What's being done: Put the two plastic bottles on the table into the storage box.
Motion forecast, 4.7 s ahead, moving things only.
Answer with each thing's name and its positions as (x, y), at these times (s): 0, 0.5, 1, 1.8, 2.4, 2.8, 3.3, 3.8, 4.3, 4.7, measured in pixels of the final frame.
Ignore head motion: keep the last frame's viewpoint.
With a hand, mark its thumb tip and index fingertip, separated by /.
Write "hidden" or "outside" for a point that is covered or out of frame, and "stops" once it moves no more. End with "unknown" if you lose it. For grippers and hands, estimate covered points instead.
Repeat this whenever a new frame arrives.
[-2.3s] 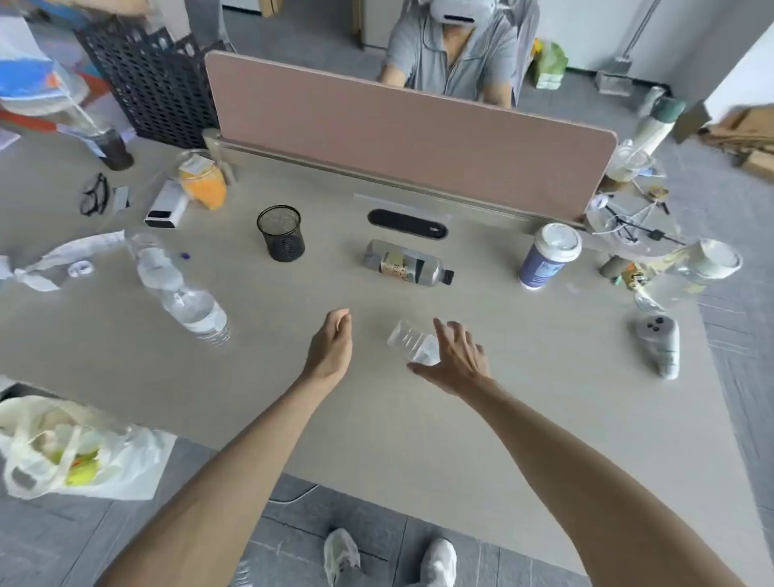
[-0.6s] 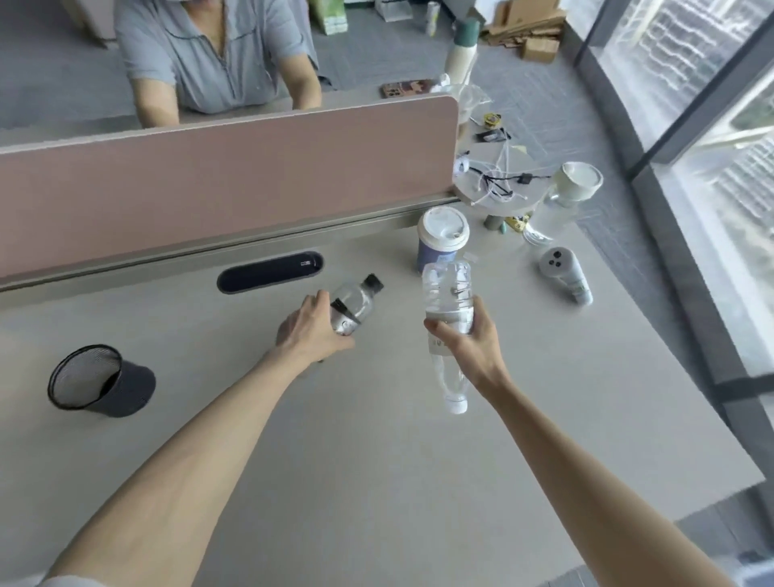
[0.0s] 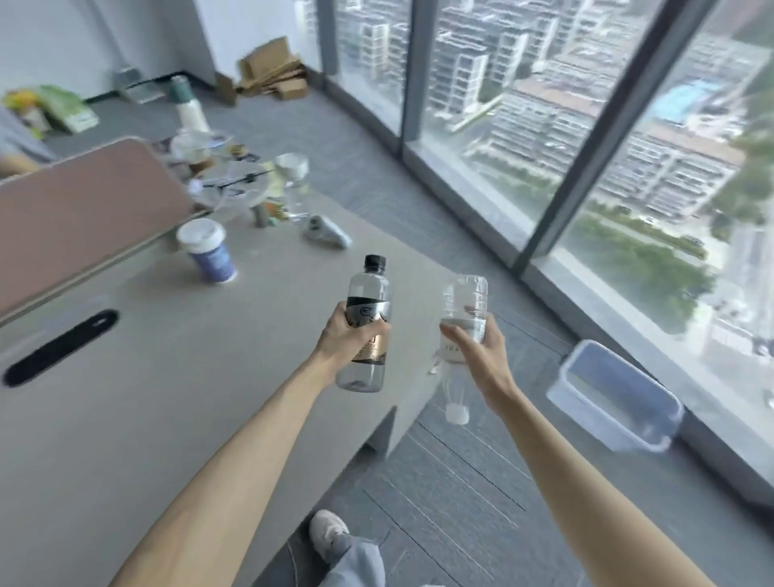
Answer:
clear bottle with white and red label: (461, 345) (703, 468) (770, 441) (650, 390) (605, 406) (617, 413) stops
black-capped bottle with dark and gold label: (366, 326) (629, 401) (701, 357) (641, 338) (586, 357) (614, 366) (604, 374) (603, 386) (642, 374) (642, 374)
left hand: (392, 327)/(376, 318) (666, 412)/(636, 390) (733, 364)/(705, 349) (654, 344)/(642, 334) (599, 361)/(584, 354) (629, 369)/(612, 362) (616, 378)/(592, 363) (603, 384)/(588, 378) (652, 354)/(653, 359) (702, 322)/(703, 326)
right hand: (442, 325)/(456, 312) (716, 439)/(721, 432) outside (665, 366)/(668, 372) (612, 383)/(621, 397) (648, 396)/(647, 396) (659, 403)/(660, 397) (645, 403)/(645, 400) (702, 378)/(696, 377) (760, 353)/(749, 349)

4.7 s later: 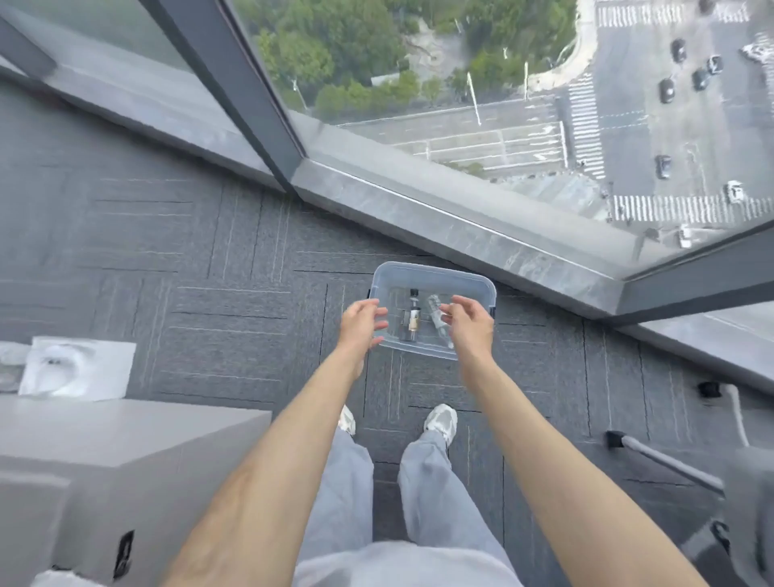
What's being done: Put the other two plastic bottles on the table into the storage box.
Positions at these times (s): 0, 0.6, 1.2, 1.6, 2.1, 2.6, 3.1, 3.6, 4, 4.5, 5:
left hand: (374, 308)/(383, 304) outside outside outside outside outside outside outside outside outside outside
right hand: (455, 308)/(448, 299) (43, 549)/(28, 534) outside outside outside outside outside outside outside outside outside

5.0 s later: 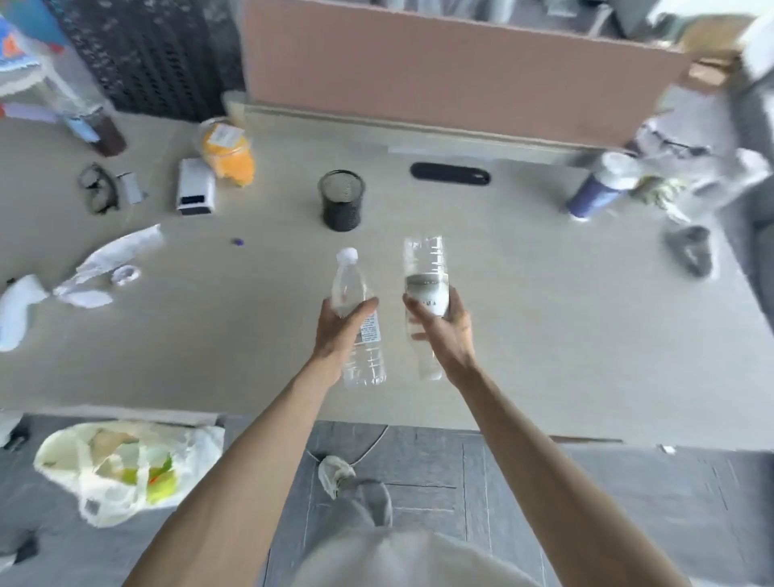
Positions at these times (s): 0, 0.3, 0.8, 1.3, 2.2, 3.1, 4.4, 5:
clear bottle with white label and white cap: (357, 318) (533, 395) outside outside outside outside outside outside
clear bottle with grey and white label: (427, 304) (628, 408) outside outside outside outside outside outside
left hand: (377, 300)/(365, 302) (575, 386)/(531, 368) outside outside outside outside outside outside
right hand: (405, 298)/(422, 288) (624, 401)/(628, 395) outside outside outside outside outside outside

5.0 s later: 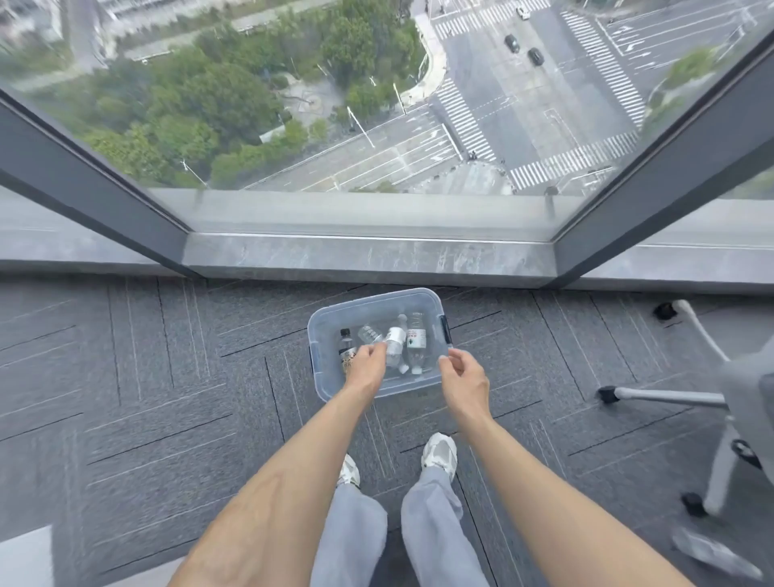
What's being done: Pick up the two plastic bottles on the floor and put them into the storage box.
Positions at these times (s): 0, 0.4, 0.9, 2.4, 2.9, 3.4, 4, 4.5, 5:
left hand: (383, 342)/(385, 353) (439, 351)/(447, 363) outside outside outside outside outside outside outside
right hand: (443, 356)/(444, 350) (531, 414)/(531, 391) outside unknown

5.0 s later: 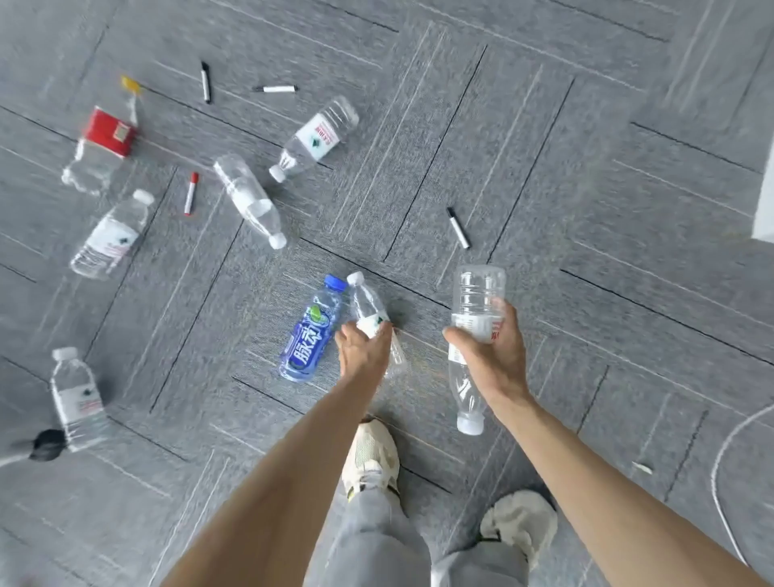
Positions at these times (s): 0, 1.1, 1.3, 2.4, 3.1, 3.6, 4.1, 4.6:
clear bottle with green-logo white label: (475, 346) outside hidden hidden hidden hidden outside outside
clear bottle with green-logo white label: (375, 322) outside hidden hidden hidden hidden outside outside
left hand: (390, 322)/(357, 322) outside/(690, 322) unknown
right hand: (446, 330)/(481, 298) outside unknown

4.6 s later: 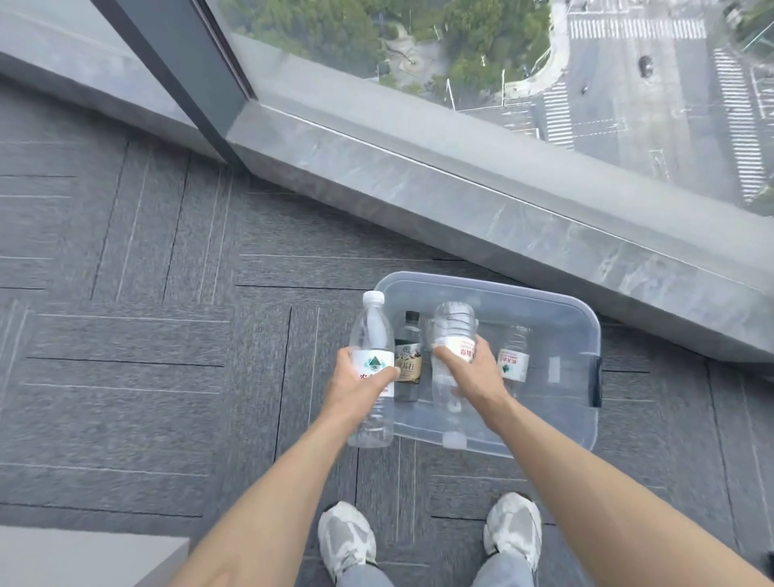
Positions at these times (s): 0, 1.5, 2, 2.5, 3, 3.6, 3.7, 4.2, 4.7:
clear bottle with green-logo white label: (453, 369) (452, 394) (452, 394) (452, 394) (452, 394) hidden hidden hidden hidden
clear bottle with green-logo white label: (373, 369) (437, 383) (525, 345) (525, 345) (525, 345) hidden hidden hidden hidden
left hand: (395, 368)/(367, 351) (456, 377)/(413, 366) (473, 352)/(448, 355) (556, 369)/(550, 377) unknown
right hand: (431, 347)/(455, 337) (515, 401)/(525, 383) (552, 405)/(556, 394) outside/(718, 411) unknown

